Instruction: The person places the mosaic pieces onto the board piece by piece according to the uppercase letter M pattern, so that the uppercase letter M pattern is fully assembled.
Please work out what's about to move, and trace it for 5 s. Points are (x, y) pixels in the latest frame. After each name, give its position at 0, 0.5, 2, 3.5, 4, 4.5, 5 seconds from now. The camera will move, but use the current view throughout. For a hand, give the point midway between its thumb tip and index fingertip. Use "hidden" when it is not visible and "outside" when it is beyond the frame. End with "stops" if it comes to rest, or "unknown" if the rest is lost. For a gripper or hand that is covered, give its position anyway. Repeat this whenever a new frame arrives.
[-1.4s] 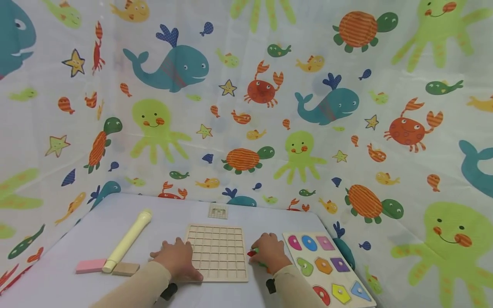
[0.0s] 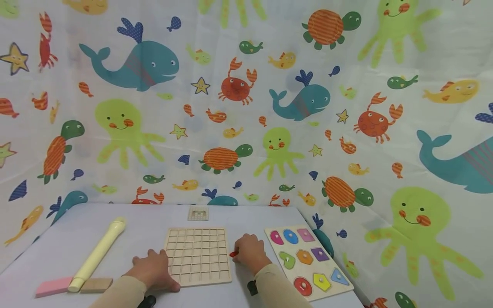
red quarter-circle mosaic piece: (233, 254) (220, 246) (179, 244) stops
right hand: (230, 260) (217, 252) (176, 248) (172, 246) (184, 240) (232, 243) (238, 252)

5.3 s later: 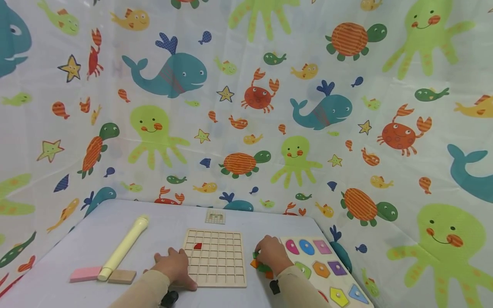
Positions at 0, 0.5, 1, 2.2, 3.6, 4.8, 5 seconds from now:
green square mosaic piece: (256, 255) (252, 251) (236, 246) (205, 246) stops
right hand: (252, 259) (249, 257) (231, 252) (201, 249) (204, 253) (248, 270) (248, 270)

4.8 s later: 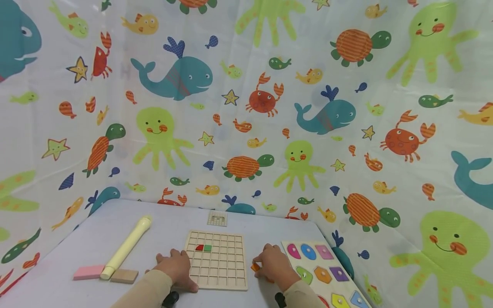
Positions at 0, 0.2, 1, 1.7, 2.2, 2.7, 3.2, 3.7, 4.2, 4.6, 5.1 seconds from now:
orange square mosaic piece: (255, 268) (255, 268) (242, 258) (221, 249) (216, 250) stops
right hand: (249, 273) (249, 273) (237, 263) (217, 257) (212, 255) (211, 255) (209, 254) (209, 255) (202, 246) (213, 249) (248, 253)

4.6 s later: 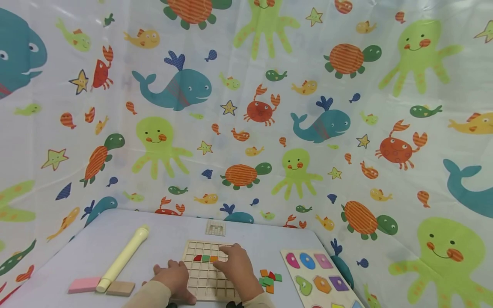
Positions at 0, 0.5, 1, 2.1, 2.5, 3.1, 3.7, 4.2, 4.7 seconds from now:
green square mosaic piece: (268, 281) (268, 281) (268, 281) (268, 281) (268, 281) (263, 278) (246, 260) (225, 254) (221, 258)
right hand: (211, 258) (247, 262) (263, 268) (271, 277) (268, 277) (261, 284) (239, 269) (218, 262) (215, 262)

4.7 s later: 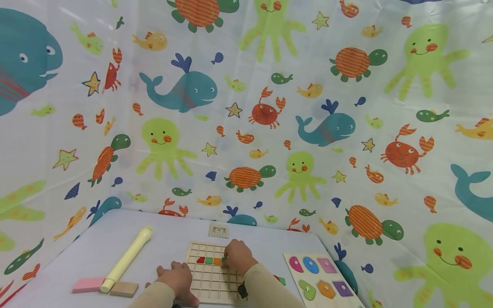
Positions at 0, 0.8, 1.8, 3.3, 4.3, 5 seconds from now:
red quarter-circle mosaic piece: (277, 278) hidden (273, 277) (238, 259) (232, 261) (233, 263)
right hand: (218, 264) (232, 260) (271, 285) (233, 266) (225, 263) (257, 265)

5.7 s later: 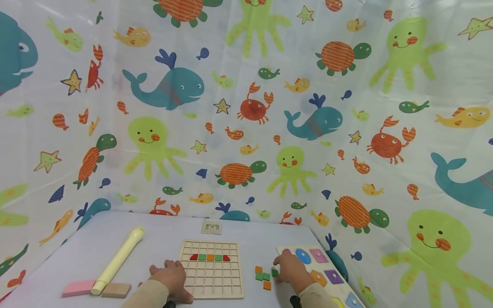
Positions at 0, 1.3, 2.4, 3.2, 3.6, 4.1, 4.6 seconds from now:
green square mosaic piece: (275, 273) (274, 264) (210, 257) (192, 262) stops
right hand: (272, 277) (271, 270) (203, 265) (188, 267) (189, 267) (212, 257) (254, 263)

